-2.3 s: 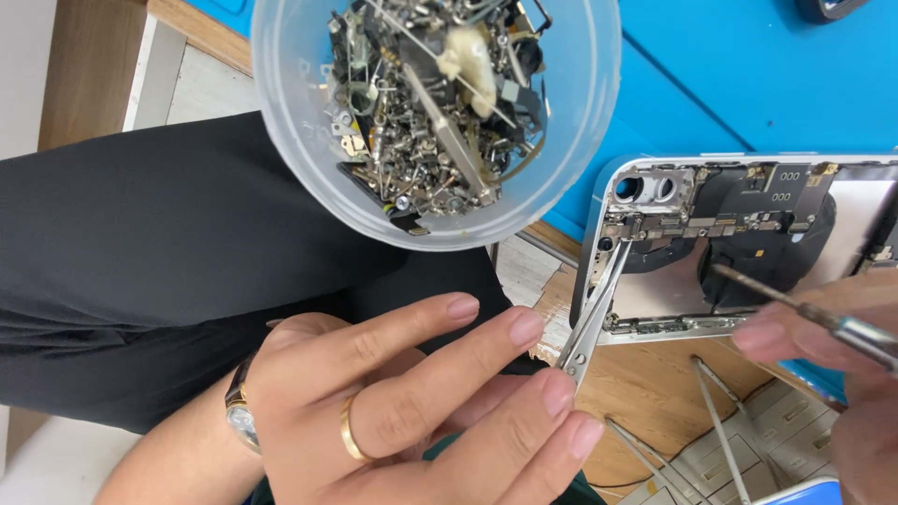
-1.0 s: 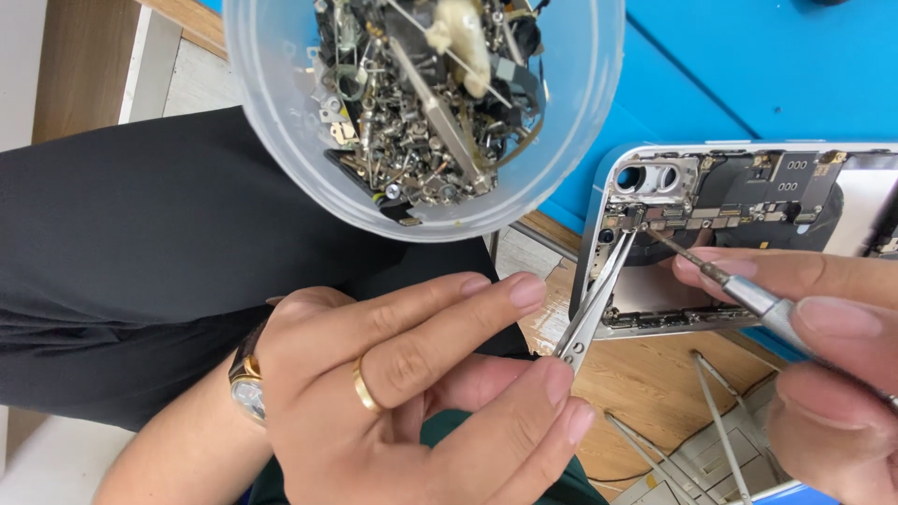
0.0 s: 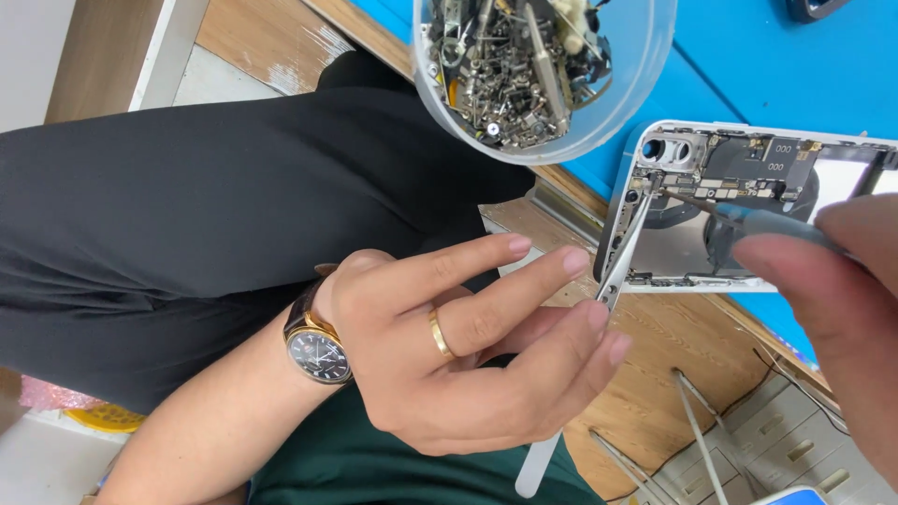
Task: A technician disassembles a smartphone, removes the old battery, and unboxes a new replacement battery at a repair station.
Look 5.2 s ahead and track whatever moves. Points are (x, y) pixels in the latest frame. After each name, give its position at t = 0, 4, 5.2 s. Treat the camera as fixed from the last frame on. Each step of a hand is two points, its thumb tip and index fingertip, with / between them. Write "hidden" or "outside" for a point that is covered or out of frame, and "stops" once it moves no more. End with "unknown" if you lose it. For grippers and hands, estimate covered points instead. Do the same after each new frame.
metal tweezers: (602, 309) outside hidden
precision screwdriver: (769, 226) hidden outside
left hand: (614, 339)/(619, 338) outside unknown
right hand: (760, 249)/(795, 246) outside outside

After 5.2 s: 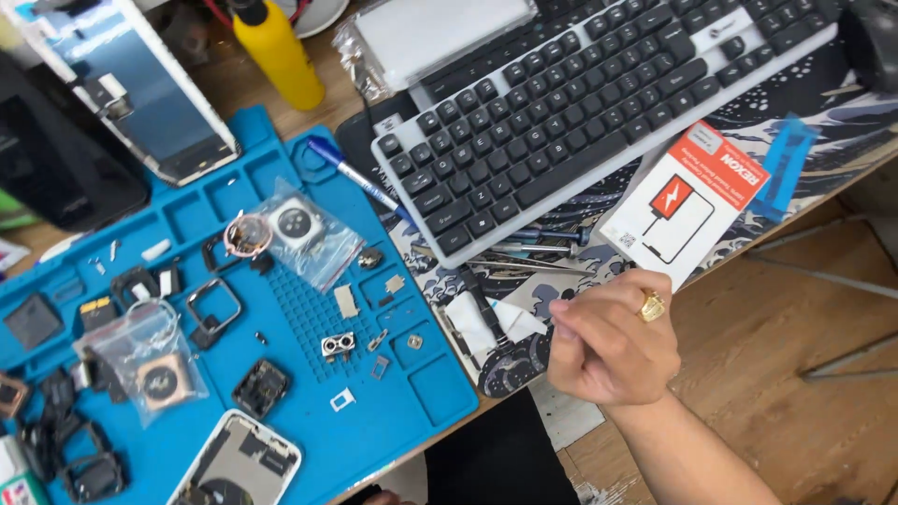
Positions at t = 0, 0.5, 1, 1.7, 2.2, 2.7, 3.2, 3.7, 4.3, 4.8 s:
precision screwdriver: (550, 323) (594, 340) hidden hidden hidden hidden hidden hidden hidden hidden
red and white battery box: (683, 205) (683, 205) (683, 205) (701, 204) (578, 387) outside outside outside outside outside
right hand: (566, 314)/(550, 314) (578, 324)/(557, 314) (670, 292)/(739, 212) (701, 269)/(714, 167) unknown

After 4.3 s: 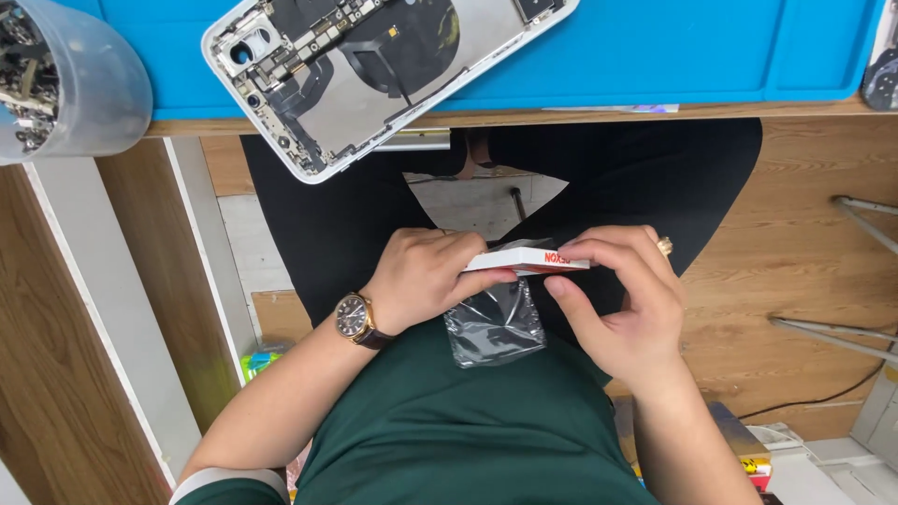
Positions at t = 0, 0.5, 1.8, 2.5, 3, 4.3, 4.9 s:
red and white battery box: (522, 261) (484, 287) (488, 303) (484, 304) (497, 288) (428, 283) (383, 289)
left hand: (510, 278)/(475, 267) (492, 293)/(457, 280) (485, 331)/(462, 304) (488, 327)/(465, 303) (505, 299)/(469, 285) (478, 332)/(461, 223) (396, 323)/(395, 250)
right hand: (549, 274)/(563, 255) (502, 293)/(500, 288) (522, 329)/(541, 331) (521, 331)/(539, 325) (528, 300)/(551, 298) (487, 269)/(473, 264) (435, 264)/(432, 275)

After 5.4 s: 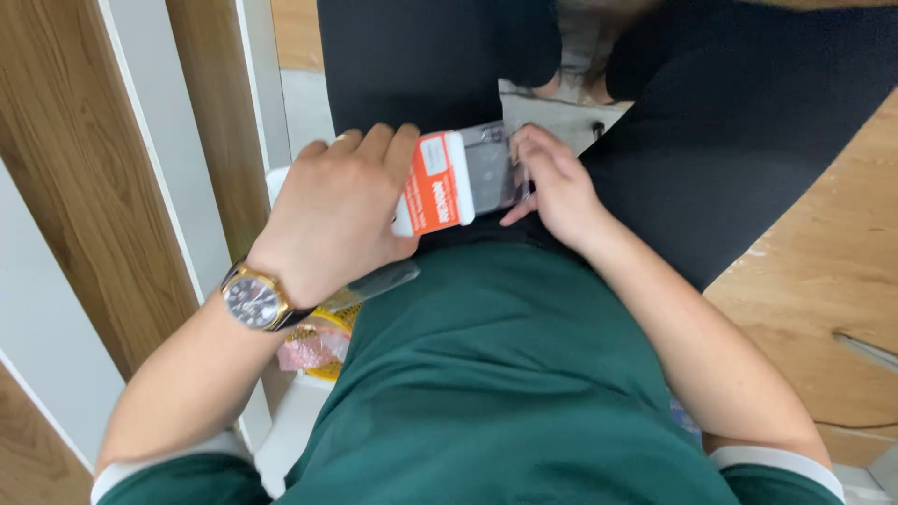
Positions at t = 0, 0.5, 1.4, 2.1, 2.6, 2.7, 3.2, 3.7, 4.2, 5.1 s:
red and white battery box: (407, 188) (298, 214) hidden hidden hidden hidden hidden hidden hidden hidden
clear plastic wrapper: (368, 288) (307, 288) hidden hidden hidden hidden hidden hidden hidden hidden
clear plastic battery tray: (484, 168) (431, 166) (433, 185) (418, 213) (423, 214) (425, 213) (425, 213) (424, 211) (440, 225) (437, 214)
black replacement battery: (484, 171) (432, 169) (435, 185) (419, 215) (425, 216) (427, 216) (428, 213) (426, 212) (444, 224) (442, 218)
pink adhesive strip sheet: hidden hidden hidden (450, 204) (455, 206) (455, 208) (458, 203) (459, 202) (474, 217) (474, 208)
left hand: (405, 231)/(404, 151) (333, 244)/(283, 167) (264, 326)/(222, 316) (451, 249)/(419, 158) (454, 241)/(418, 164) (455, 243)/(423, 167) (455, 237)/(432, 167) (450, 236)/(429, 173) (453, 239)/(441, 192) (452, 238)/(438, 186)
right hand: (517, 146)/(507, 166) (465, 145)/(467, 133) (444, 164)/(454, 145) (456, 188)/(431, 188) (466, 179)/(435, 189) (464, 182)/(434, 188) (468, 171)/(449, 166) (471, 166)/(450, 167) (473, 161)/(446, 164) (491, 160)/(480, 157)

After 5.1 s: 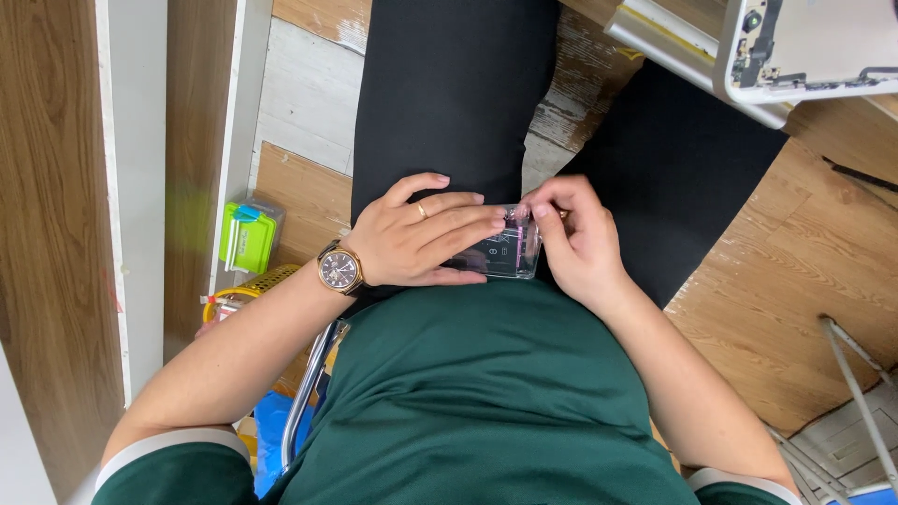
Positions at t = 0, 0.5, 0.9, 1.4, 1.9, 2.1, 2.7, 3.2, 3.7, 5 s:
clear plastic battery tray: (480, 244) (490, 249) (494, 245) (499, 251) (483, 232) (470, 247) (233, 244) hidden hidden hidden
black replacement battery: (484, 250) (501, 237) (512, 234) (636, 209) (529, 236) (557, 227) (551, 255) (507, 275) (567, 274) outside
pink adhesive strip sheet: (521, 248) (539, 238) (554, 230) (575, 219) (497, 247) (526, 248) (537, 235) (483, 267) (495, 259) (484, 193)
left hand: (493, 273)/(502, 223) (493, 272)/(503, 230) (496, 271)/(511, 225) (492, 236)/(512, 199) (464, 238)/(484, 238) (468, 230)/(479, 234) (227, 251)/(208, 228) (233, 272)/(211, 256) (463, 260)/(473, 263) (454, 189)/(454, 203)
right hand: (542, 204)/(531, 198) (504, 243)/(517, 227) (538, 228)/(528, 223) (683, 208)/(666, 188) (573, 226)/(564, 205) (605, 216)/(594, 198) (596, 231)/(606, 213) (552, 249)/(554, 235) (613, 252)/(595, 237) outside

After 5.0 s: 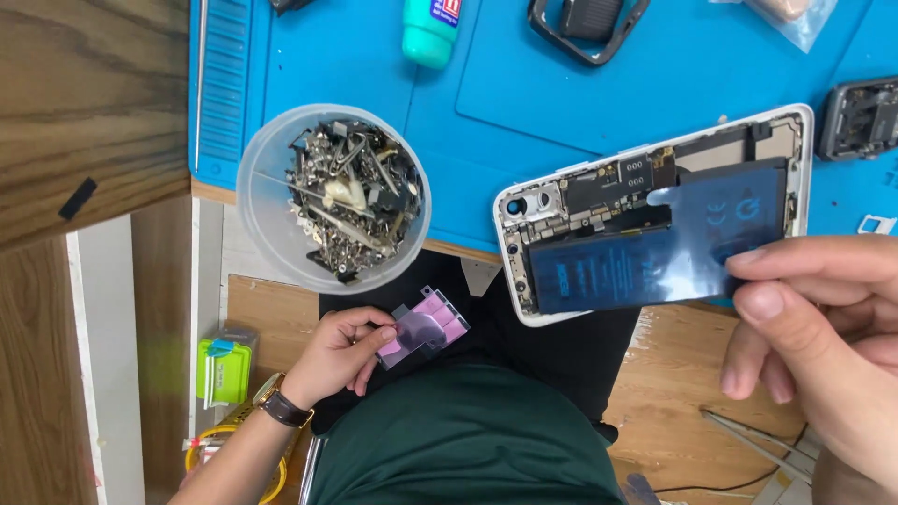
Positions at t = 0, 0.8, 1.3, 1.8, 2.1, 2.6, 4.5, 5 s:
black replacement battery: (659, 255) (653, 240) (653, 240) (651, 233) (649, 232) (657, 225) (698, 247) (698, 247)
left hand: (394, 332)/(396, 342) (386, 329)/(356, 382) (384, 327)/(392, 334) (392, 327)/(377, 362) (387, 328)/(394, 337) (391, 328)/(396, 338) (480, 373)/(494, 355) unknown
right hand: (747, 279)/(734, 252) (735, 319)/(749, 275) (577, 363)/(549, 314) (633, 348)/(609, 306) (620, 332)/(637, 259) (589, 344)/(621, 237) unknown

